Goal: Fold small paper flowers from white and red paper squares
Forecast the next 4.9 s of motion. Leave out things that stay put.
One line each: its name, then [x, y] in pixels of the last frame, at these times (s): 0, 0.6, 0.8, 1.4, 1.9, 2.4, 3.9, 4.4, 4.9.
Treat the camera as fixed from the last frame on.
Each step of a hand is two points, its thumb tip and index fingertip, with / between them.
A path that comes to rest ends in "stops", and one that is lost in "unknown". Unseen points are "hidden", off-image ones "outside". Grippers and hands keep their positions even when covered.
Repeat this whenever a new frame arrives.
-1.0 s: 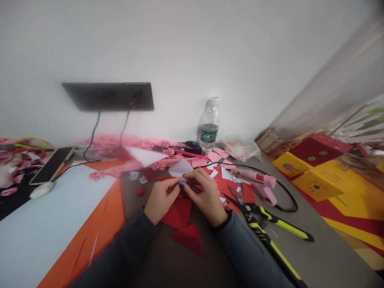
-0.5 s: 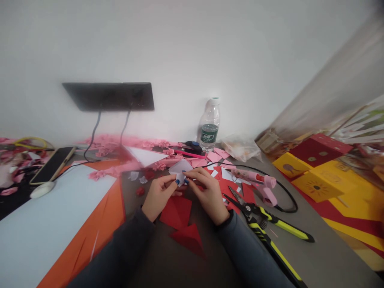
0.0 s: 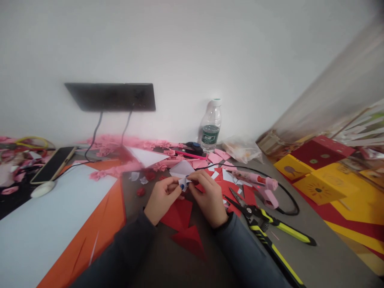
left hand: [186, 186]/[188, 181] [182, 180]/[183, 177] [181, 180]/[182, 178] [183, 181]/[181, 186] [184, 181]/[183, 182] [182, 185]/[183, 179] [179, 183]/[185, 179] [180, 185]/[185, 179] [179, 185]/[181, 179]
right hand: [192, 181]/[186, 181] [188, 183]/[179, 181] [189, 184]/[179, 183] [185, 181]/[186, 189] [187, 180]/[190, 188] [184, 186]/[183, 195] [183, 183]/[188, 195] [183, 184]/[186, 194] [185, 183]/[189, 193]

